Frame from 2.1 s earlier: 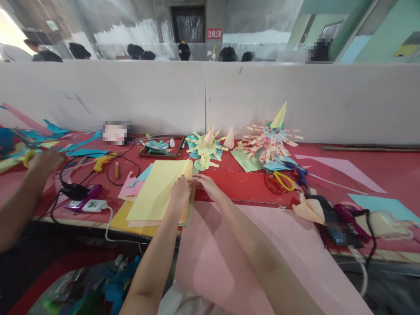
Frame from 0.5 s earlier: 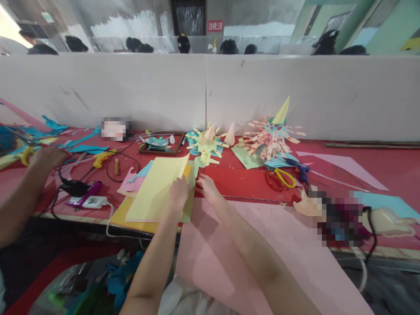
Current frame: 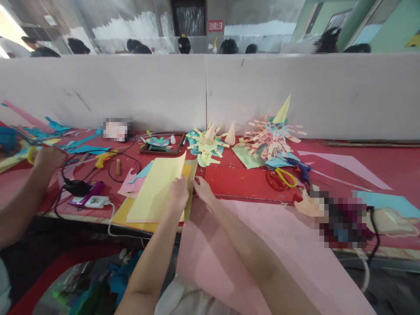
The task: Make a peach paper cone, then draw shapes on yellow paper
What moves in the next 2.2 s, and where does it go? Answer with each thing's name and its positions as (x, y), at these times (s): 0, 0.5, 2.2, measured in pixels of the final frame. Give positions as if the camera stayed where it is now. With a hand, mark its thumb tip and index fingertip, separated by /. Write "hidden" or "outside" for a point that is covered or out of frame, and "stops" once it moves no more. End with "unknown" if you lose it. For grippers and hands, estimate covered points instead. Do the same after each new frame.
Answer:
plastic pack of colored paper: (122, 216) (142, 226) (197, 189)
pale green paper sheet: (190, 191) (183, 190) (126, 216)
left hand: (183, 184)/(184, 180) (168, 183)/(169, 180) (182, 186)/(187, 179)
right hand: (191, 180)/(191, 177) (191, 186)/(186, 184) (215, 182)/(212, 173)

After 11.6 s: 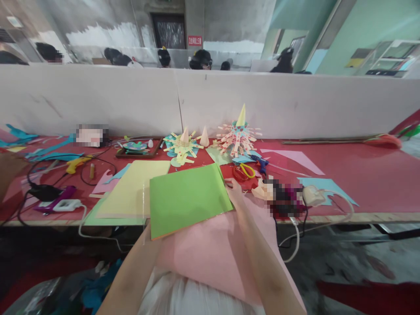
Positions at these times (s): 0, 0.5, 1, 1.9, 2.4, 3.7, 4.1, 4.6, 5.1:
plastic pack of colored paper: (189, 199) (190, 200) (200, 171) (182, 182) (179, 181) (178, 180) (176, 181) stops
right hand: (224, 180)/(224, 176) (223, 179)/(223, 178) (226, 174)/(226, 173) (211, 185)/(209, 180) (214, 184)/(210, 183) (214, 179)/(215, 184) stops

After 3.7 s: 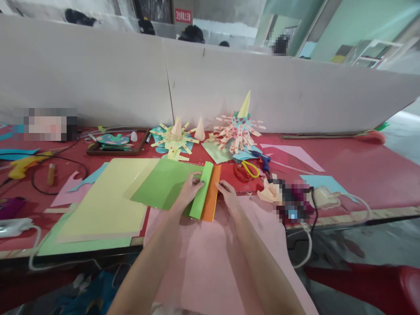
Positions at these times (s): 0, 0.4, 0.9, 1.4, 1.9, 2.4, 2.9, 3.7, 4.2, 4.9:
left hand: (204, 182)/(203, 176) (208, 185)/(206, 186) (212, 190)/(207, 190) (206, 187)/(205, 189) (210, 189)/(206, 190) (207, 187)/(205, 189) (207, 189)/(205, 190) (204, 185)/(203, 187) (204, 184)/(201, 186) (209, 190)/(206, 190)

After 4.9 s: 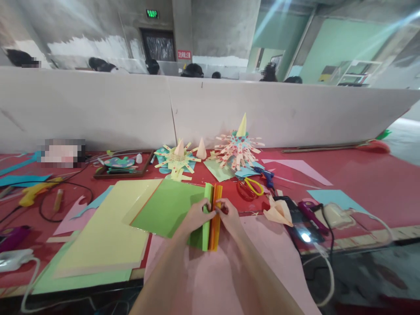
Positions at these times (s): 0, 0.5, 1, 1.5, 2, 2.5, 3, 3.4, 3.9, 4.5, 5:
plastic pack of colored paper: (171, 210) (169, 209) (169, 209) (171, 208) (172, 207) (172, 209) (175, 210) (177, 208) (168, 209) (142, 222) (119, 224)
bright yellow paper sheet: (218, 219) (214, 213) (217, 217) (221, 214) (222, 211) (224, 219) (223, 226) (242, 214) (266, 176) (223, 200) (215, 203)
left hand: (214, 211)/(210, 211) (202, 202)/(200, 204) (209, 207)/(209, 207) (205, 204)/(204, 205) (208, 206)/(208, 208) (212, 208)/(212, 210) (218, 215)/(221, 201) (210, 216)/(213, 211) (195, 228)/(203, 219) (130, 270)/(149, 246) (96, 267)/(116, 245)
right hand: (216, 207)/(215, 203) (223, 205)/(224, 196) (222, 204)/(228, 192) (231, 205)/(233, 193) (227, 198)/(222, 186) (225, 206)/(227, 196) (223, 211)/(227, 193) (260, 202)/(261, 184) (305, 192)/(309, 188) (253, 199)/(252, 195) (245, 211)/(245, 207)

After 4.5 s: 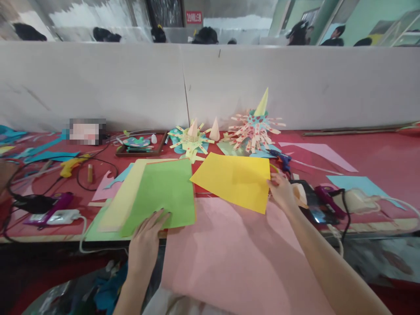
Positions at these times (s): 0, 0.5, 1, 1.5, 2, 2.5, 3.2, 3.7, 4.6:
plastic pack of colored paper: (161, 194) (141, 195) stops
bright yellow paper sheet: (235, 179) (227, 182) (230, 182) (231, 182) (232, 182) (226, 191) (199, 181) (209, 185) (225, 181)
left hand: (155, 231)/(169, 214) (127, 227)/(141, 211) (220, 214)/(226, 206) (227, 217)/(232, 206) (226, 217)/(232, 209) (206, 209)/(220, 196) (207, 205)/(212, 186) (204, 207)/(214, 190) (227, 201)/(231, 186)
right hand: (267, 180)/(265, 176) (257, 190)/(257, 187) (261, 190)/(262, 184) (263, 190)/(266, 181) (264, 192)/(266, 184) (261, 191)/(260, 186) (236, 195)/(237, 180) (240, 201)/(235, 186) (269, 181)/(266, 177)

